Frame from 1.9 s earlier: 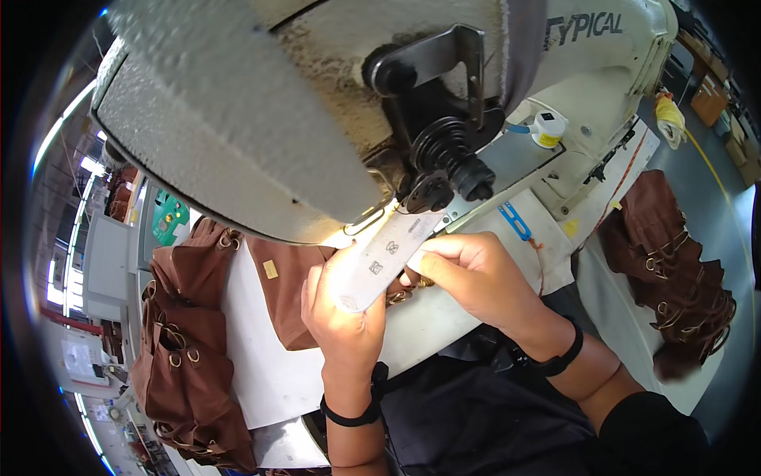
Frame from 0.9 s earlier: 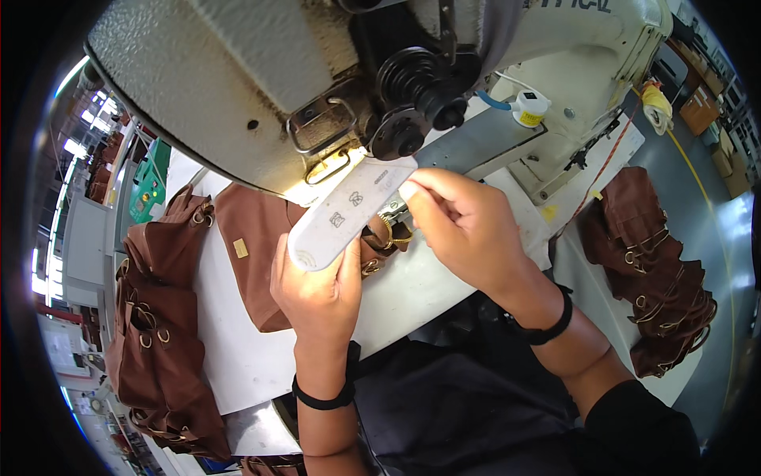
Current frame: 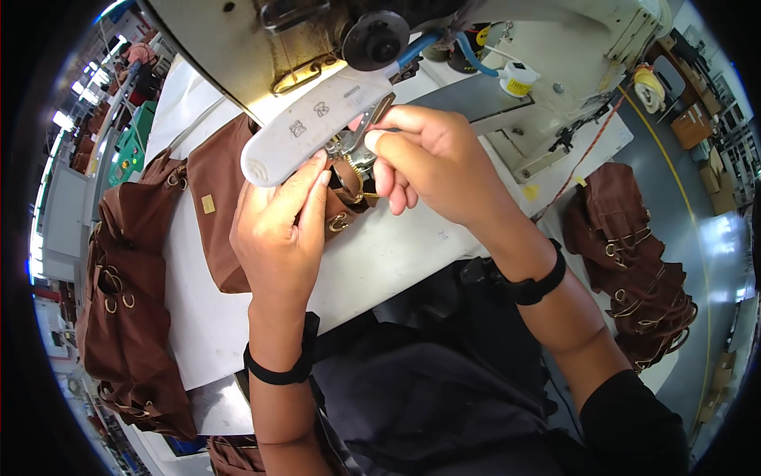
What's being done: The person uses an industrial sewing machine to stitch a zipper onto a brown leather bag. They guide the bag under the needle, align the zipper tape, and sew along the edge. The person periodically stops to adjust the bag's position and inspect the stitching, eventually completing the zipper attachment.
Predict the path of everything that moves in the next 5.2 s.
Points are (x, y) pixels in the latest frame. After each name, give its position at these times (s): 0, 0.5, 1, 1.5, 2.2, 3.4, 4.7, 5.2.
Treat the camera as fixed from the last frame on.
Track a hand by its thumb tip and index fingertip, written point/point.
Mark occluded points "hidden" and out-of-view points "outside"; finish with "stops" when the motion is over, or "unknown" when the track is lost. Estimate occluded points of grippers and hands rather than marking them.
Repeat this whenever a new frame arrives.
brown leather bag with zipper: (235, 196) (242, 184) (238, 178) (244, 174) (239, 183) (236, 186) (228, 183) (281, 224)
sewing machine handwheel: hidden hidden outside (664, 5) (669, 29) (667, 28) (665, 22) hidden
left hand: (319, 179)/(317, 157) (327, 185)/(321, 180) (321, 183)/(317, 175) (320, 182)/(321, 160) (323, 183)/(322, 160) (323, 184)/(320, 165) (296, 189)/(287, 145) (300, 150)/(327, 115)

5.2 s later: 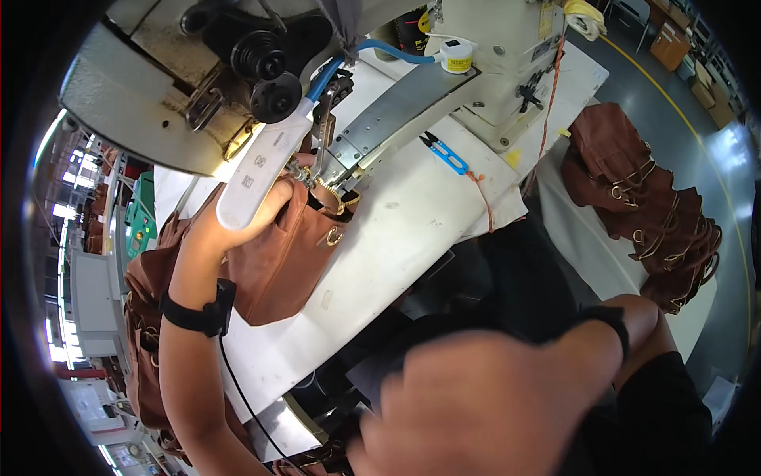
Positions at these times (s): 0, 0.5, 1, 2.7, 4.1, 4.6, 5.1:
brown leather bag with zipper: (285, 252) (256, 273) (308, 294) (344, 308) (377, 301) (363, 291) (374, 286)
left hand: (283, 185)/(298, 146) (287, 191)/(294, 161) (307, 204)/(304, 182) (316, 229)/(316, 215) (327, 227)/(320, 215) (328, 210)/(308, 200) (327, 211)/(315, 158)
right hand: (405, 464)/(384, 449) (324, 167)/(336, 200) (323, 171)/(331, 183) (347, 193)/(327, 209) (353, 204)/(355, 216) (347, 195)/(374, 204) (350, 160)/(370, 137)

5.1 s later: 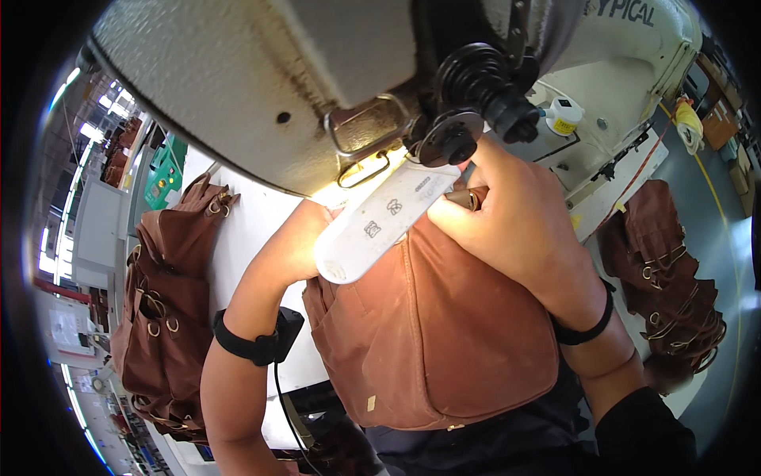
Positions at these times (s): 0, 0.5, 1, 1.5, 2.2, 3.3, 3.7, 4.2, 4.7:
brown leather bag with zipper: (428, 327) (421, 315) (426, 316) (425, 321) (423, 322) (367, 333) (358, 278) (349, 259) (356, 263)
left hand: (397, 237)/(391, 173) (395, 234)/(394, 215) (405, 233)/(402, 164) (399, 230)/(401, 161) (385, 233)/(380, 165) (353, 244)/(344, 199) (383, 392)/(368, 315) (347, 321)/(342, 249) (352, 316)/(348, 246)
right hand: (438, 193)/(464, 174) (466, 190)/(446, 173) (443, 229)/(484, 179) (436, 208)/(459, 168) (436, 205)/(459, 164) (408, 274)/(433, 249) (406, 265)/(394, 241) (380, 294)/(390, 284) (390, 308)/(385, 281)

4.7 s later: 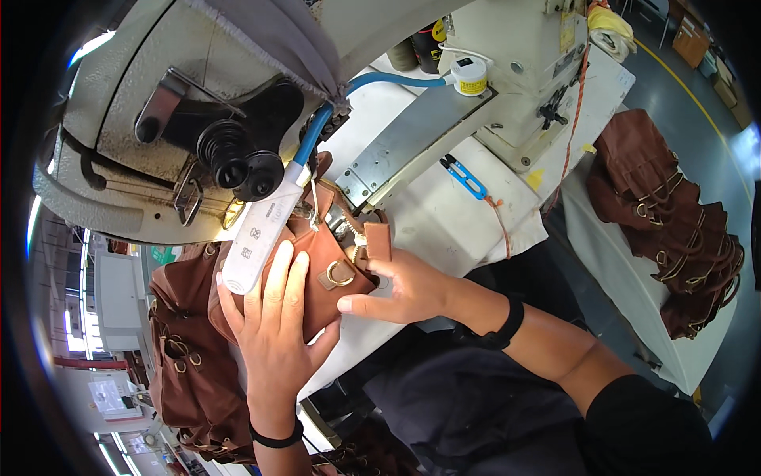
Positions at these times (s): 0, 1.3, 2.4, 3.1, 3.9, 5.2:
brown leather bag with zipper: (312, 271) (331, 277) (320, 260) (302, 257) (302, 268) (282, 259)
left hand: (326, 318)/(299, 259) (374, 300)/(328, 243) (359, 276)/(313, 234) (332, 254)/(326, 256) (319, 244)/(312, 239) (339, 280)/(333, 244)
right hand: (345, 305)/(342, 281) (367, 274)/(345, 253) (357, 250)/(344, 249) (370, 271)/(375, 269) (352, 259)/(353, 257) (359, 238)/(348, 247)

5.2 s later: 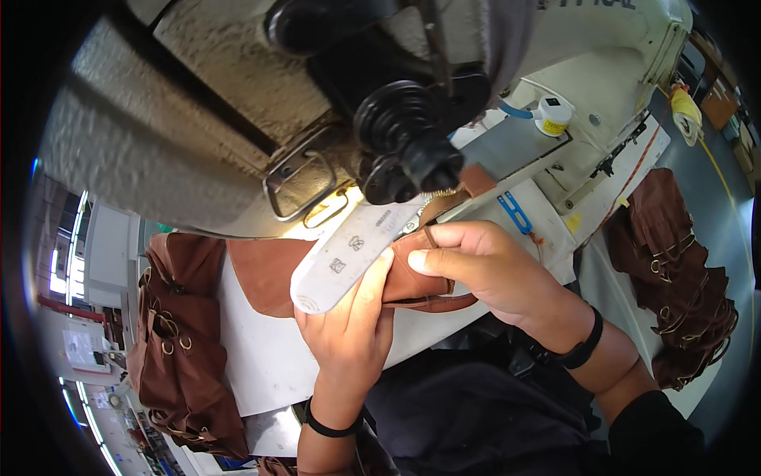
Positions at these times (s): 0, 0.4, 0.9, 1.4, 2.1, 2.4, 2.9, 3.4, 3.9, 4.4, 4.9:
brown leather bag with zipper: (321, 262) (305, 258) (304, 246) (302, 244) (302, 247) (302, 245) (295, 243) (309, 215) (307, 211) (297, 231) (293, 232)
left hand: (376, 293)/(384, 256) (371, 286)/(375, 257) (364, 278)/(371, 247) (360, 264)/(369, 243) (368, 273)/(378, 246) (367, 274)/(376, 247) (365, 271)/(377, 241) (376, 268)/(381, 248) (385, 270)/(381, 251) (360, 267)/(371, 242) (360, 263)/(372, 240)
right hand: (416, 255)/(398, 262) (414, 236)/(407, 253) (428, 224)/(437, 220) (427, 198)/(399, 203) (421, 247)/(402, 223) (424, 245)/(406, 227) (428, 248)/(414, 220) unknown

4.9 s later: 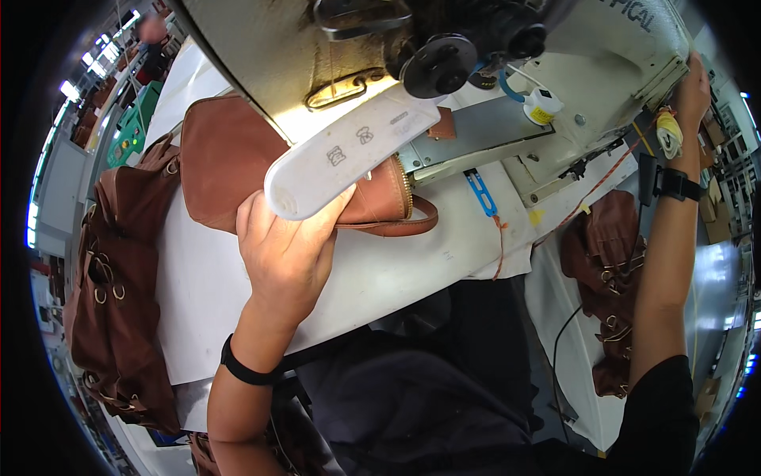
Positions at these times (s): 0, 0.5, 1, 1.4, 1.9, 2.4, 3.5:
brown leather bag with zipper: (256, 167) (253, 170) (253, 159) (261, 152) (315, 179) (378, 180) (393, 169)
sewing machine handwheel: (690, 65) (688, 66) (674, 49) (685, 56) (692, 60) stops
left hand: (320, 215)/(341, 187) (316, 221)/(337, 191) (355, 255)/(343, 208) (416, 228)/(324, 190) (384, 210)/(342, 149) (383, 215)/(330, 173) (326, 214)/(349, 190)
right hand: (693, 54)/(683, 52) (693, 67)/(676, 60) (656, 8)/(651, 19) (686, 56)/(669, 48) (717, 99)/(712, 89) (408, 145)/(415, 137) (376, 148)/(390, 153)

